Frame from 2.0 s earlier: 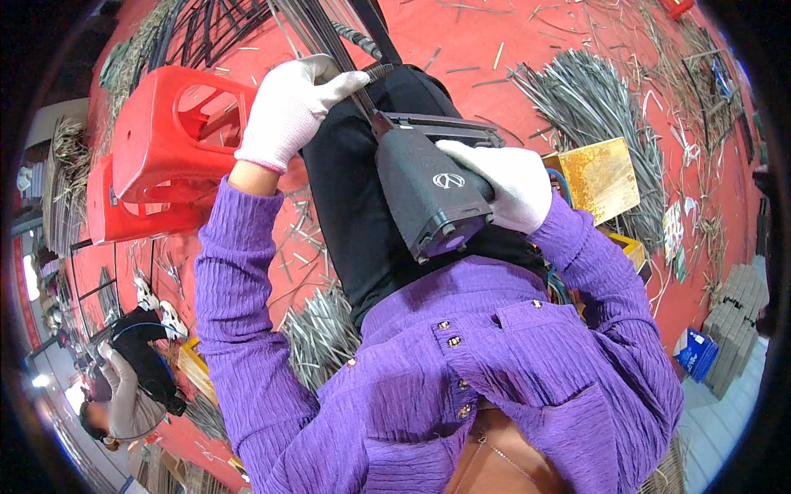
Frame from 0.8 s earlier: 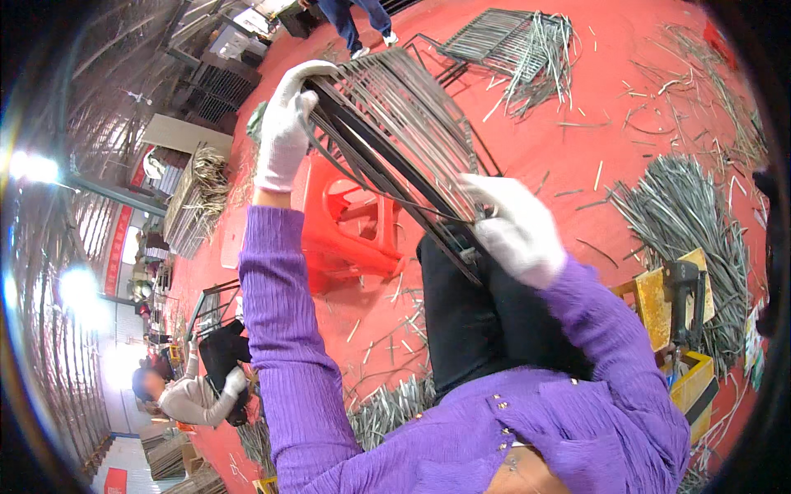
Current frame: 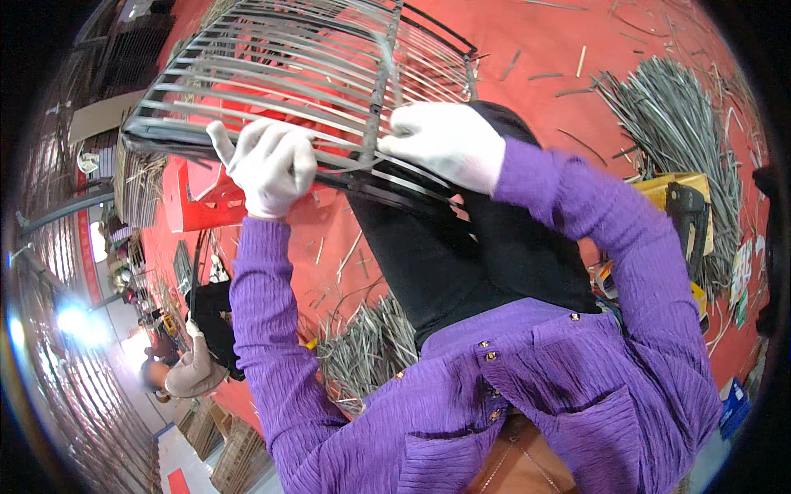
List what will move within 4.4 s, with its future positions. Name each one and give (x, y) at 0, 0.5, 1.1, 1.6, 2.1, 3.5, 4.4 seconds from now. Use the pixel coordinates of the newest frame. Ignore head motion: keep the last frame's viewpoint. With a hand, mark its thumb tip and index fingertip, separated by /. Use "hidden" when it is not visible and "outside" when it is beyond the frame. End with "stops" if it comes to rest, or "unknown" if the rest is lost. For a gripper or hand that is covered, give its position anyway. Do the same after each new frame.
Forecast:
black metal frame woven with gray strips: (321, 93) (285, 81) (306, 68) (299, 71) (303, 62) (320, 80) (315, 89)
left hand: (302, 137)/(305, 142) (291, 134)/(286, 127) (308, 126)/(301, 130) (303, 126)/(300, 122) (309, 139)/(295, 120) (320, 164)/(320, 153) (327, 153)/(303, 146)
right hand: (408, 154)/(383, 147) (306, 107)/(280, 113) (325, 134)/(308, 133) (330, 129)/(322, 119) (306, 122)/(306, 121) (336, 133)/(332, 128) (356, 147)/(354, 144)

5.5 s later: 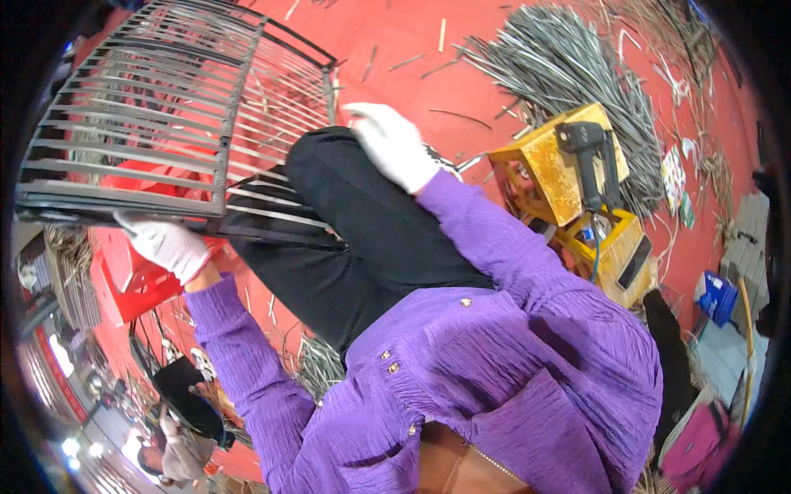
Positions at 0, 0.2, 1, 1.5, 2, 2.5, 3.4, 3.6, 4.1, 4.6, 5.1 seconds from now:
black metal frame woven with gray strips: (185, 123) (201, 103) (188, 125) (161, 99) (195, 129) (195, 126) (115, 137) (110, 147) (112, 147) (114, 129) (155, 107)
metal scissors: (470, 163) (470, 163) (473, 176) (448, 178) (327, 196) (304, 195) hidden hidden hidden (338, 45) (438, 164)
left hand: (134, 216)/(119, 204) (132, 198)/(112, 189) (203, 198)/(182, 184) (290, 215)/(251, 206) (275, 225)/(267, 225) (281, 225)/(273, 226) (61, 136)/(77, 133) (44, 154)/(57, 132) (47, 156)/(57, 140) unknown
right hand: (355, 141)/(345, 130) (467, 178)/(465, 181) (478, 188)/(474, 180) (445, 169)/(431, 164) (349, 192)/(367, 182) (341, 190)/(366, 176) unknown

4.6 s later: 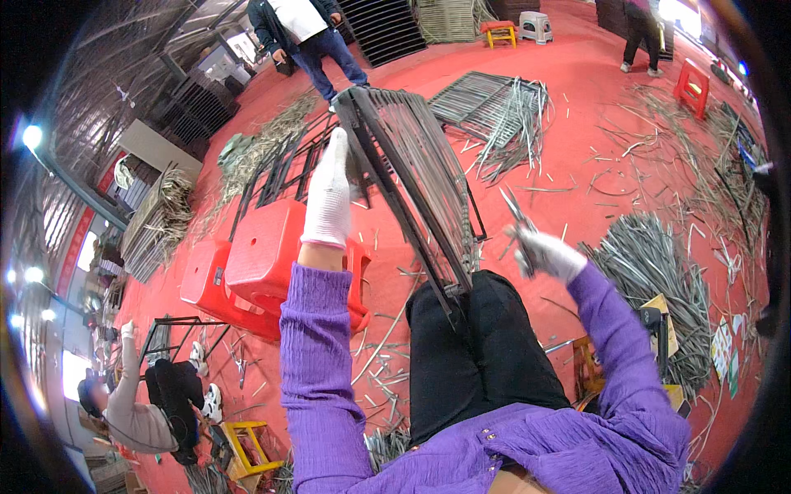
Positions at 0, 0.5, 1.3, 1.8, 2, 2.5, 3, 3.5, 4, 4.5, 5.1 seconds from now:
black metal frame woven with gray strips: (414, 185) (422, 195) (454, 169) (413, 182) (421, 182) (422, 210) (404, 207) (400, 229) (409, 213) (416, 223) (408, 219)
metal scissors: (520, 225) (532, 343) hidden hidden hidden hidden hidden hidden hidden hidden hidden
long gray plastic rattan strip: hidden hidden hidden hidden hidden hidden hidden (554, 186) (608, 243) hidden hidden
left hand: (334, 133)/(357, 143) (340, 84)/(333, 102) (361, 73)/(370, 68) (286, 137)/(263, 149) (305, 145)/(288, 136) (505, 286)/(462, 239) (449, 252)/(441, 232) (396, 245)/(390, 226) (463, 252)/(440, 227) (457, 266)/(448, 255) (466, 256)/(448, 247)
right hand: (524, 231)/(507, 236) (544, 339)/(557, 332) (540, 130)/(565, 93) (508, 162)/(500, 135) (505, 169)/(507, 144) (404, 183)/(413, 179) (451, 287)/(464, 251) (647, 138)/(636, 130) (686, 144)/(665, 116) (475, 309)/(487, 298) (445, 325)/(446, 315)

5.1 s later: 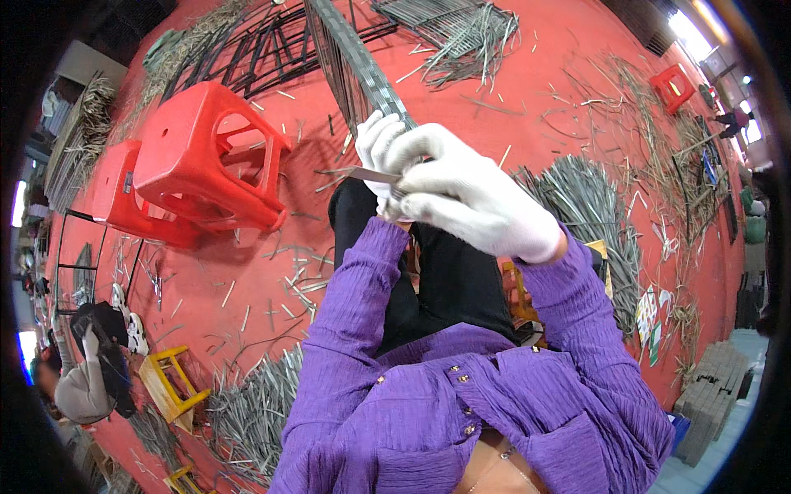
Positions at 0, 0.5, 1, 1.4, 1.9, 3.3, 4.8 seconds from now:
black metal frame woven with gray strips: (358, 80) (365, 75) (363, 67) (357, 67) (364, 73) (373, 72) (399, 108)
left hand: (417, 141)/(398, 127) (408, 134)/(401, 122) (410, 134)/(407, 121) (417, 142)/(412, 126) (414, 140)/(413, 130) (407, 155)/(411, 132) (395, 170)/(404, 174)
right hand: (400, 215)/(400, 203) (405, 254)/(404, 243) (421, 199)/(398, 221) (462, 189)/(428, 205) (466, 118)/(444, 132) (428, 187)/(430, 186) (421, 178)/(407, 199)

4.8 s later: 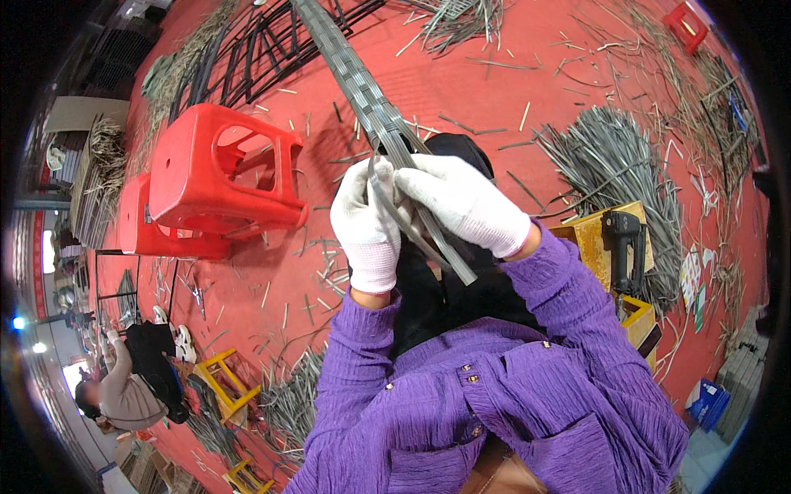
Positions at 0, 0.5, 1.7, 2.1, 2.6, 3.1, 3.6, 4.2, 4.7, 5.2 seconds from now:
dark gray pneumatic staple gun: (624, 245) (624, 245) (625, 227) (624, 219) (441, 245) (434, 242) (621, 192) (633, 234) stops
black metal frame woven with gray strips: (365, 99) (363, 101) (374, 114) (378, 118) (357, 104) (350, 100) (350, 102) (345, 98) (366, 74) (361, 59)
metal scissors: hidden hidden hidden hidden hidden hidden (522, 233) (522, 233) (528, 257) (581, 201)
left hand: (376, 168)/(391, 169) (387, 167)/(402, 178) (408, 166)/(406, 162) (410, 160)/(407, 159) (382, 175)/(390, 169) (382, 170)/(392, 175) (371, 174)/(357, 167) (307, 147)/(280, 130) (349, 88)/(331, 77) (365, 111)/(373, 121)
right hand: (402, 175)/(393, 199) (402, 207)/(397, 236) (619, 248)/(627, 246) (612, 242)/(611, 231) (457, 258)/(444, 204) (455, 252)/(435, 199) (621, 216)/(628, 204) (514, 260)/(518, 260) (520, 272)/(521, 267) (559, 209)/(538, 198)

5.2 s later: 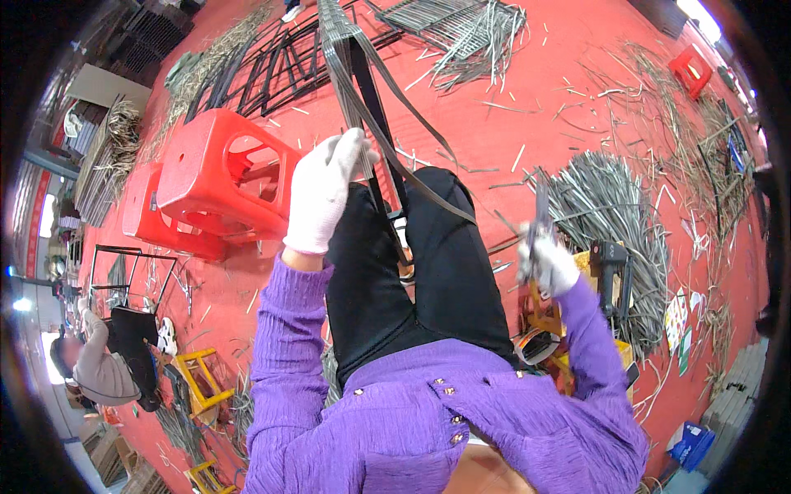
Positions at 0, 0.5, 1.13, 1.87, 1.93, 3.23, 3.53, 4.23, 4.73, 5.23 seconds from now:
black metal frame woven with gray strips: (358, 93) (358, 90) (354, 88) (350, 103) (350, 107) (335, 119) (341, 103) (341, 97) (344, 123) (344, 123)
metal scissors: (540, 228) (421, 121) (407, 90) (477, 176) (490, 187) hidden hidden hidden (485, 275) (485, 275)
left hand: (355, 138)/(363, 147) (364, 141)/(342, 137) (344, 144)/(350, 143) (332, 143)/(339, 153) (325, 143)/(334, 155) unknown
right hand: (531, 242)/(513, 232) (444, 142)/(428, 142) (418, 101)/(416, 111) (482, 193)/(464, 184) (491, 202)/(478, 196) (385, 179)/(388, 182) (363, 129)/(367, 142) (358, 103)/(354, 100) (498, 274)/(492, 279) (515, 251)/(517, 253)

